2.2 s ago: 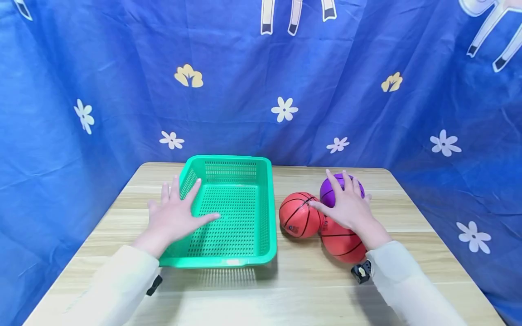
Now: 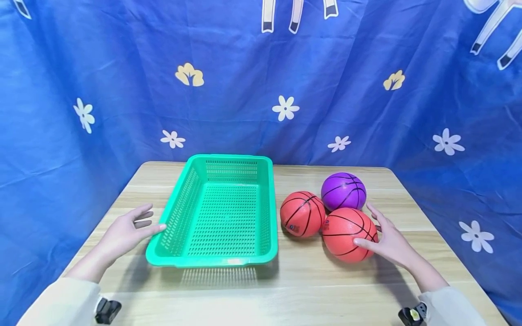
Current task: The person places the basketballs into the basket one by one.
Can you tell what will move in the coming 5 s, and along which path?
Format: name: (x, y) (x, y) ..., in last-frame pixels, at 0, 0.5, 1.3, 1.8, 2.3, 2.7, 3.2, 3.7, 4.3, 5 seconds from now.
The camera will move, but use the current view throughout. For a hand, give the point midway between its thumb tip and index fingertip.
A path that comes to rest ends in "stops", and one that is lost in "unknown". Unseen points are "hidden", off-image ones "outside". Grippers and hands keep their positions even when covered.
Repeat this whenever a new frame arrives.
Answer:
red basketball: (350, 235) (350, 236) (362, 231) (365, 209) (346, 192) (325, 184) (291, 178) (264, 175) (240, 173) (223, 175)
right hand: (349, 221) (348, 227) (360, 221) (364, 200) (346, 182) (323, 174) (287, 168) (259, 165) (232, 162) (212, 163)

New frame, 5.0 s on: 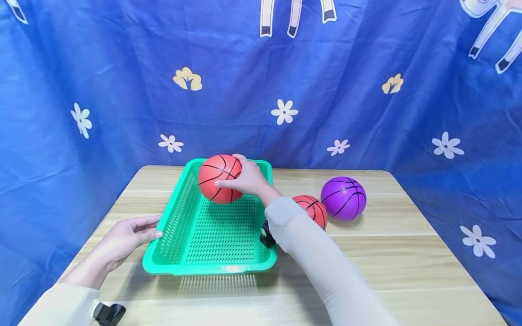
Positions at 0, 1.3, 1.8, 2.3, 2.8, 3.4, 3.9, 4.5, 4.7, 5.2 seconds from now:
red basketball: (221, 179) (217, 192) (213, 188) stops
right hand: (211, 167) (205, 179) (206, 172) (214, 165) (233, 163) (262, 165) (291, 164) (319, 169) (326, 174) (333, 185)

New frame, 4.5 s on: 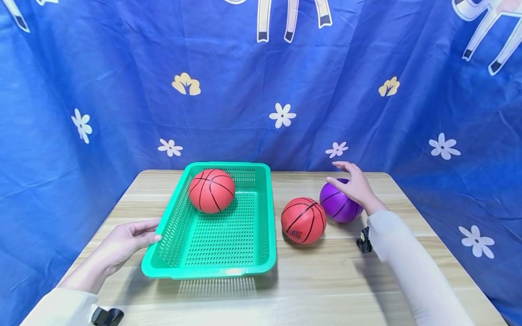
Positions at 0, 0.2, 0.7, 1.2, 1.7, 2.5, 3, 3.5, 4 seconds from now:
purple basketball: (342, 200) (342, 200) (342, 200) (341, 200) (347, 196) (346, 172) (333, 162) (309, 161) (282, 171)
right hand: (317, 171) (325, 176) (331, 186) (333, 194) (338, 188) (338, 163) (325, 154) (300, 153) (273, 160)

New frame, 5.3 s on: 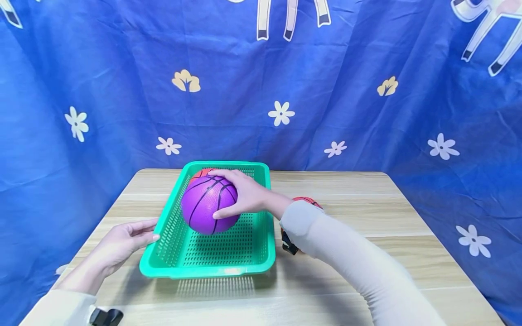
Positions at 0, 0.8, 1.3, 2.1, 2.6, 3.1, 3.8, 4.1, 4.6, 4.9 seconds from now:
purple basketball: (210, 205) (198, 225) (197, 234) (204, 233) stops
right hand: (197, 194) (181, 216) (177, 226) (187, 213) (201, 195) (226, 181) (267, 175) (278, 179) (288, 193) (292, 202)

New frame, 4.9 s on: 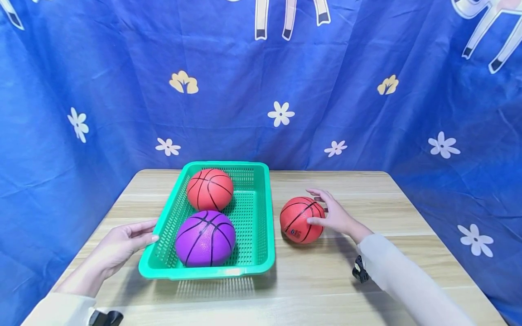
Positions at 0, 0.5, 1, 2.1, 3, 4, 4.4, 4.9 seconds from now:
red basketball: (303, 220) (303, 220) (308, 216) (291, 180) (249, 189) (240, 197) (238, 198) (241, 204)
right hand: (294, 205) (295, 212) (300, 207) (283, 170) (237, 180) (224, 189) (225, 189) (231, 195)

